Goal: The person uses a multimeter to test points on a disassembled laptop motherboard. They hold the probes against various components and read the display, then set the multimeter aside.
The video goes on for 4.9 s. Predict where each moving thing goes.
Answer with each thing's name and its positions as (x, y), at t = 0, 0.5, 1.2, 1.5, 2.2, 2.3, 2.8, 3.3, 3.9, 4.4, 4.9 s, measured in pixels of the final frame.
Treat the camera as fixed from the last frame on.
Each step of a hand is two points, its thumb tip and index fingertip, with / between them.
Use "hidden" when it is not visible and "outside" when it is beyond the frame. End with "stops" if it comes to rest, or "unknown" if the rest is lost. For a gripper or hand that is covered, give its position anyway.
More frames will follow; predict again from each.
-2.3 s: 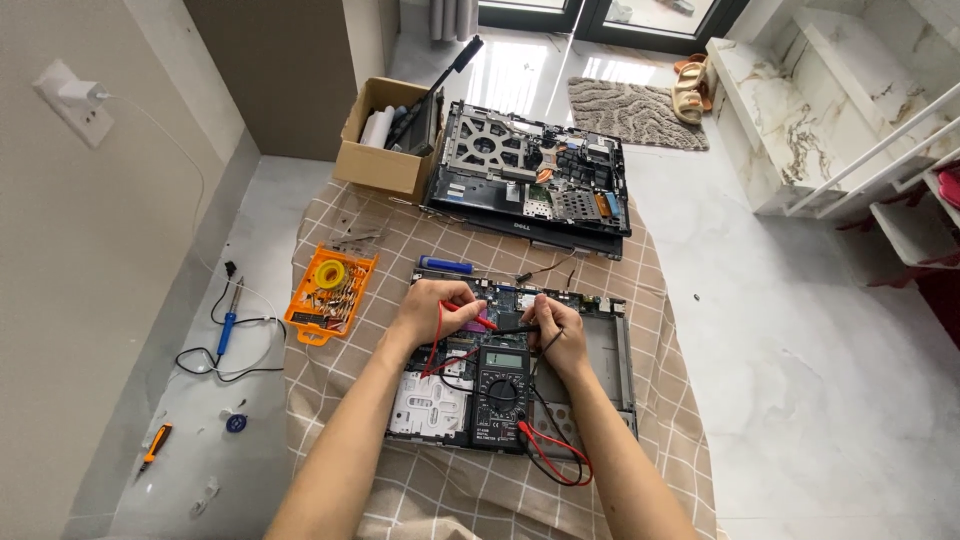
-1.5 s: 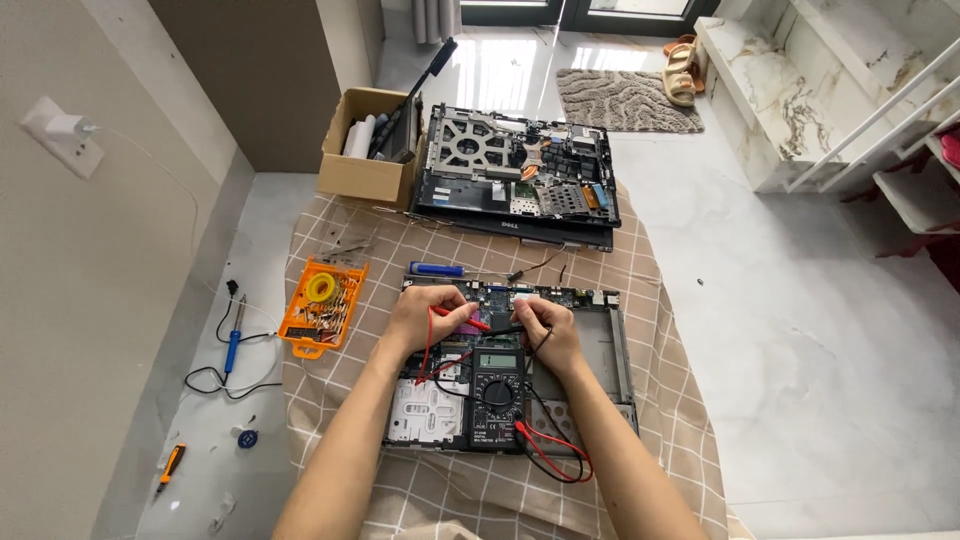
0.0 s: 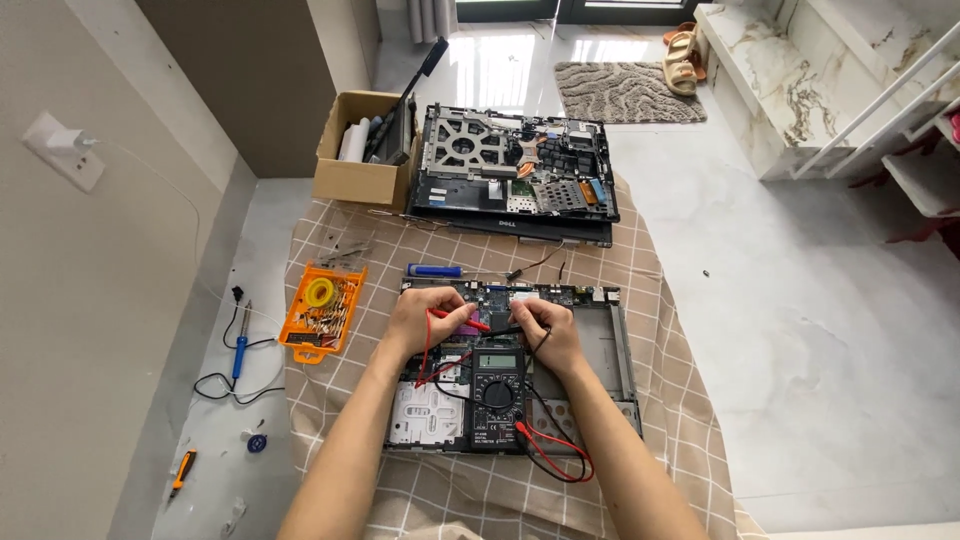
right hand: (512, 301)/(509, 321) (509, 302)/(506, 323) (513, 295)/(506, 320) (521, 292)/(510, 319) (527, 289)/(511, 323) (526, 289)/(510, 325) (525, 290)/(510, 323) (518, 294)/(509, 325) (510, 301)/(509, 324) stops

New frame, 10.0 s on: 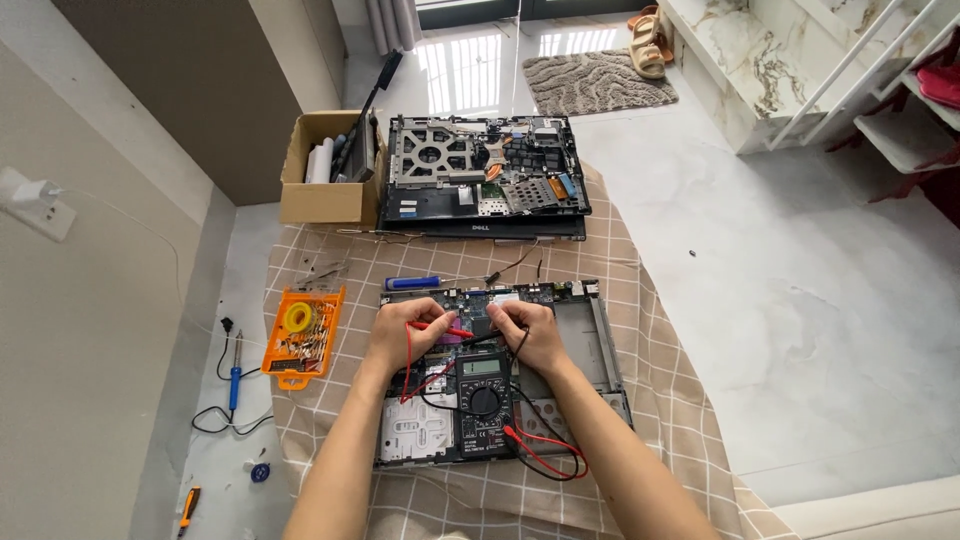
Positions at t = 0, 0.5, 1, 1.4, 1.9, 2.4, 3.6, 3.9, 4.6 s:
right hand: (486, 305)/(492, 328) (488, 303)/(491, 326) (487, 305)/(489, 330) (486, 305)/(490, 330) (488, 304)/(491, 327) (488, 305)/(491, 328) (487, 304)/(489, 329) (497, 293)/(486, 325) (513, 289)/(497, 328)

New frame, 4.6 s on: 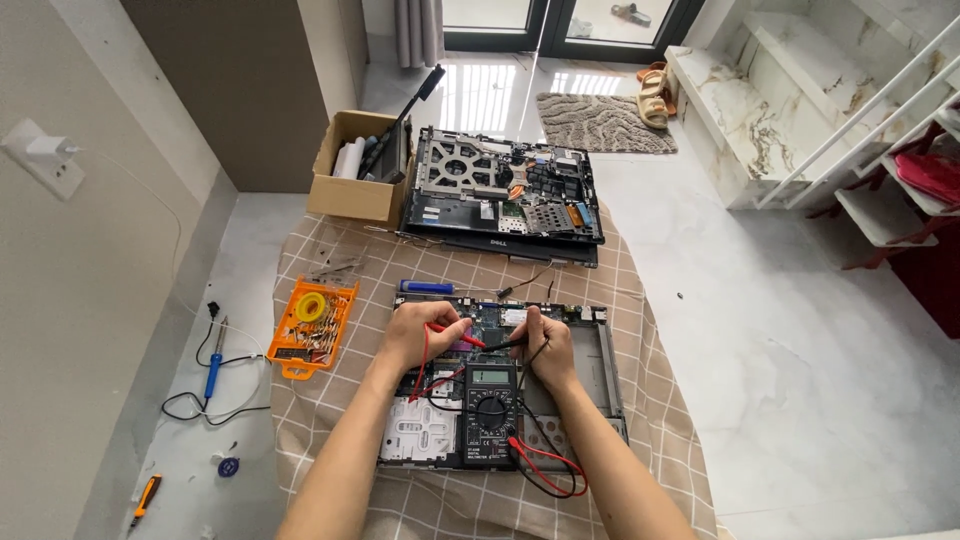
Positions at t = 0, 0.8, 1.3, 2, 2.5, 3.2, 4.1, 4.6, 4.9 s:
right hand: (532, 304)/(511, 340) (532, 303)/(513, 339) (526, 303)/(511, 340) (525, 304)/(508, 339) (523, 305)/(508, 340) (518, 307)/(506, 340) stops

